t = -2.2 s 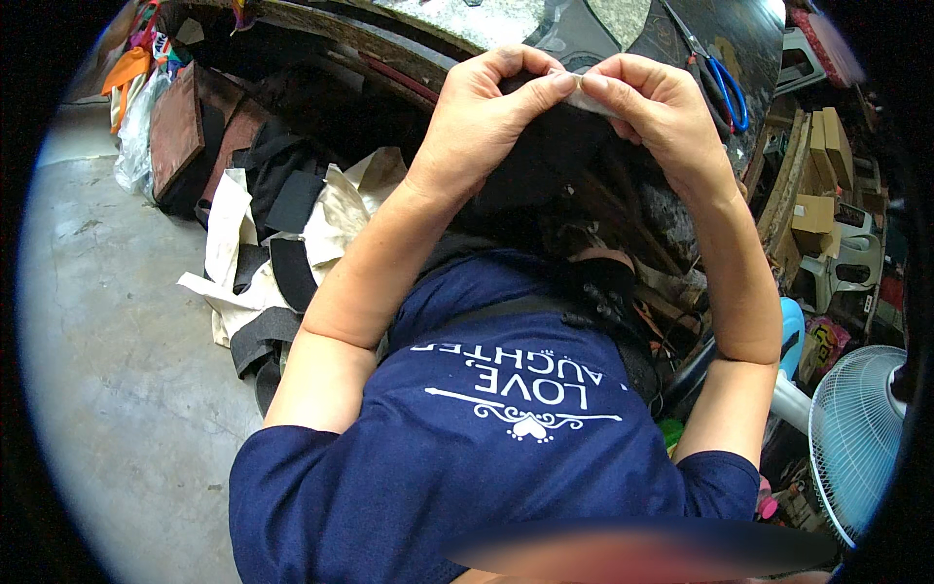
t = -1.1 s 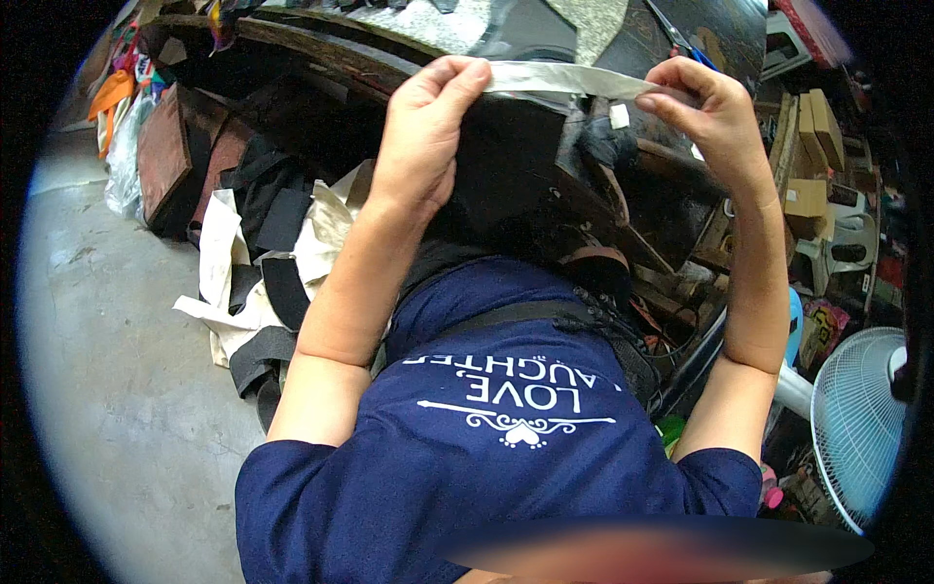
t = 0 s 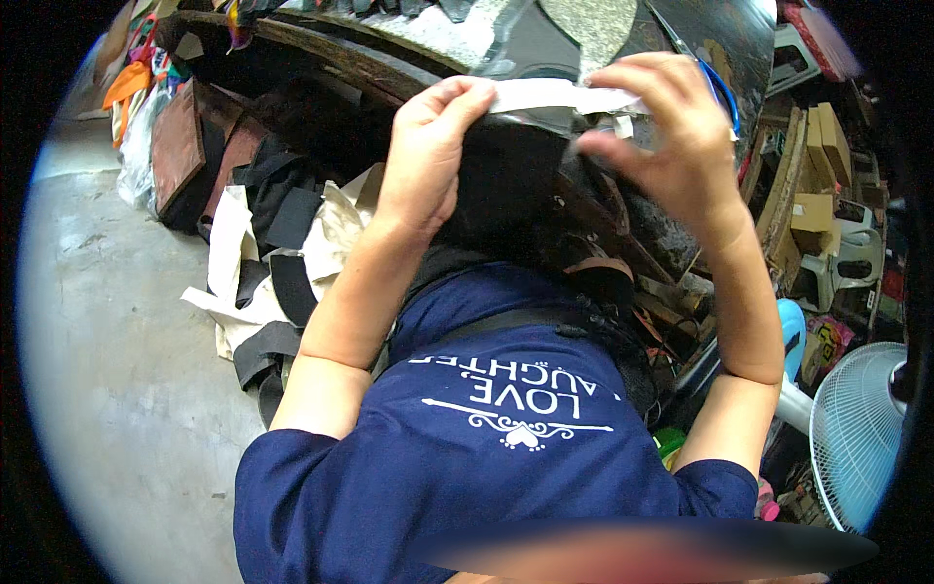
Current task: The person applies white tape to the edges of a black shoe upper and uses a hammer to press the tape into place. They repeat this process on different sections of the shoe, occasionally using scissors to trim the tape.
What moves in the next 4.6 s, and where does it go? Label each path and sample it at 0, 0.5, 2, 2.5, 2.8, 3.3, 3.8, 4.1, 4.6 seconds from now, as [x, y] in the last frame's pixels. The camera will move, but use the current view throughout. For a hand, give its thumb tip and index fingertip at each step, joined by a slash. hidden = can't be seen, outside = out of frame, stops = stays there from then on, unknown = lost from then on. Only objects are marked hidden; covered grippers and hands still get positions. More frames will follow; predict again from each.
long white tape strip: [562, 95] [554, 101] [597, 117] [576, 128] [608, 93] [559, 122] [560, 131] [567, 131] [650, 143]
black shoe upper: [518, 124] [516, 118] [514, 122] [518, 135] [511, 122] [513, 130] [488, 125] [503, 123] [589, 119]
left hand: [484, 87]/[498, 90] [501, 85]/[526, 80] [496, 103]/[512, 88] [521, 117]/[525, 85] [509, 103]/[511, 73] [534, 114]/[522, 78] [529, 139]/[503, 86] [539, 142]/[520, 84] [617, 144]/[601, 62]
right hand: [603, 129]/[611, 76] [544, 129]/[551, 100] [567, 123]/[579, 104] [573, 125]/[568, 112] [612, 74]/[596, 68] [560, 110]/[562, 108] [584, 132]/[588, 127] [584, 125]/[583, 133] [667, 131]/[611, 116]

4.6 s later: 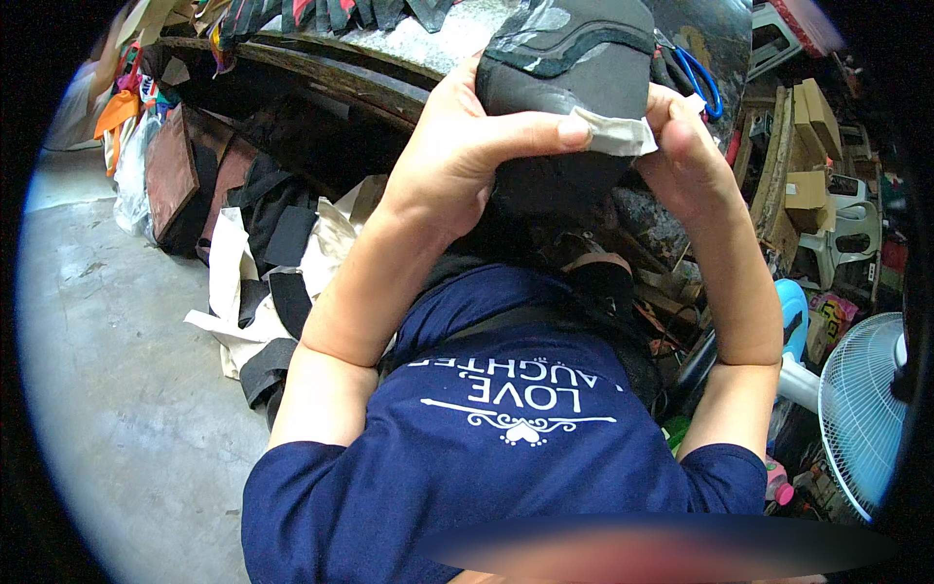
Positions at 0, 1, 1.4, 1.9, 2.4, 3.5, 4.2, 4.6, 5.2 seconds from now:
long white tape strip: [628, 134] [585, 89] stops
black shoe upper: [566, 117] [519, 72] [520, 65] [504, 74] [516, 70] [499, 72] [501, 76] [491, 73] [487, 66]
hammer with wooden handle: hidden [609, 150] outside [553, 15] [551, 39] [568, 51] [543, 36] [575, 51] [628, 145]
left hand: [593, 139]/[572, 60] [484, 32]/outside [478, 12]/outside [472, 14]/outside [481, 20]/outside [468, 7]/outside [464, 12]/outside [450, 7]/outside [459, 46]/[468, 20]
right hand: [643, 121]/[588, 111] [641, 158]/[653, 127] [728, 59]/[717, 22] [610, 39]/[608, 2] [597, 58]/[596, 25] [601, 69]/[601, 34] [599, 56]/[597, 19] [615, 73]/[620, 45] [698, 96]/[696, 86]

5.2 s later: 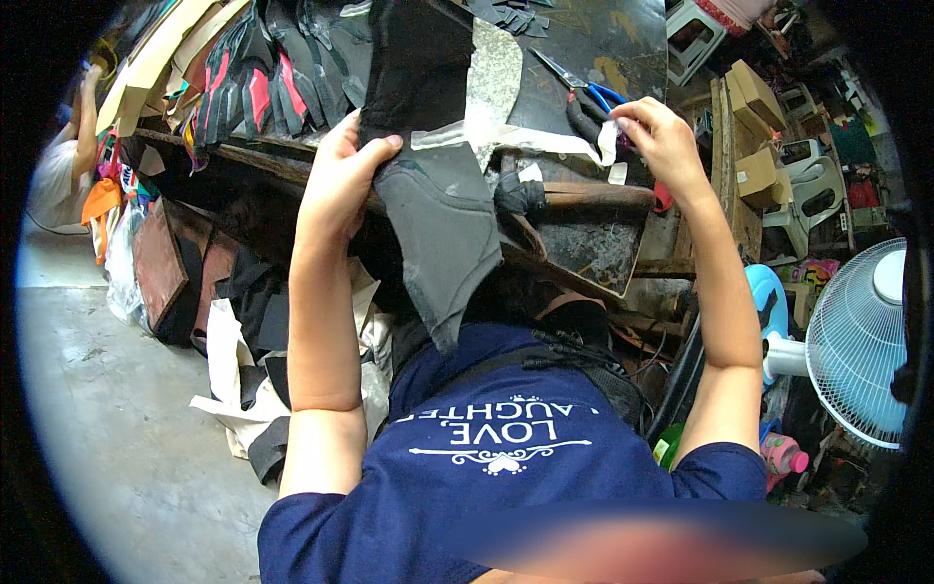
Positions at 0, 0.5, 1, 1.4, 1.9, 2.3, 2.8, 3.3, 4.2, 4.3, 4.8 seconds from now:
black shoe upper: [423, 149] [426, 131] [450, 141] [456, 138] [357, 117] [352, 121] [350, 124] [341, 133] [343, 152] [347, 165] [374, 194]
scissors with blue and black handles: [587, 95] [626, 83] [579, 200] [592, 210] [590, 203] [581, 202] [571, 224] [567, 245] [551, 219] [566, 197] [611, 87]
left hand: [396, 137]/[401, 109] [385, 131]/[386, 104] [412, 138]/[409, 109] [420, 139]/[413, 113] [325, 130]/[312, 104] [317, 136]/[304, 108] [319, 145]/[295, 119] [306, 154]/[282, 129] [313, 171]/[304, 140] [316, 175]/[316, 143] [319, 184]/[332, 164]
right hand: [619, 124]/[616, 115] [632, 113]/[626, 101] [616, 193]/[548, 218] [608, 185]/[551, 222] [607, 259]/[619, 184] [597, 240]/[608, 161] [578, 272]/[576, 218] [639, 247]/[563, 270] [605, 224]/[564, 262] [593, 209]/[572, 231] [615, 97]/[634, 86]

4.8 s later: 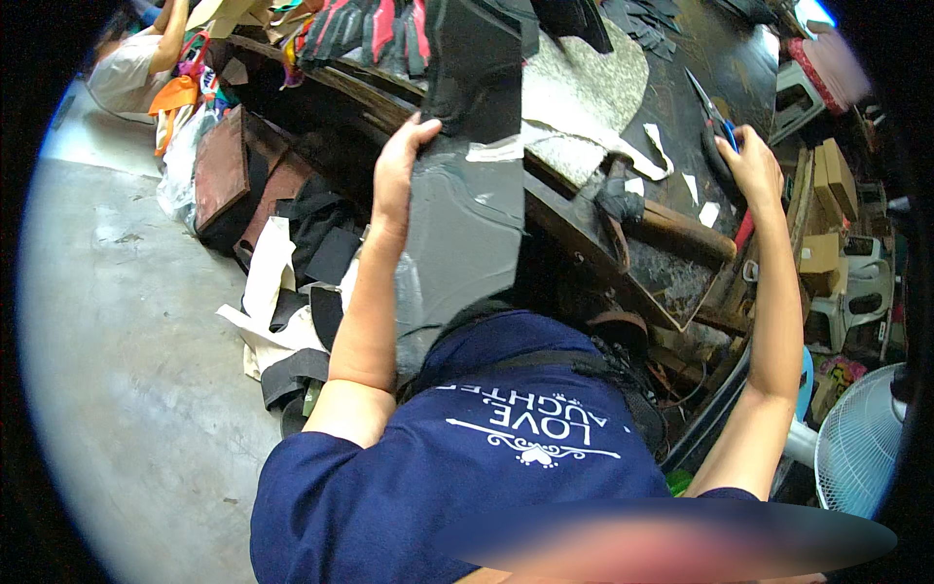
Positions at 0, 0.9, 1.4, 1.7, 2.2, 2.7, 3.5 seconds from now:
long white tape strip: [620, 146] [671, 121] [637, 157] [637, 157] [637, 157] [623, 135] [629, 165]
black shoe upper: [474, 158] [444, 145] [545, 104] [546, 113] [546, 113] [541, 108] [554, 116]
left hand: [422, 131]/[439, 115] [397, 124]/[422, 113] [507, 55]/[519, 44] [518, 60]/[528, 51] [524, 56]/[528, 47] [528, 55]/[541, 47] [529, 65]/[541, 58]
right hand: [720, 139]/[738, 134] [715, 85]/[702, 74] [698, 205]/[694, 182] [690, 195]/[691, 181] [688, 182]/[690, 173] [650, 175]/[651, 148] [641, 182]/[641, 166]

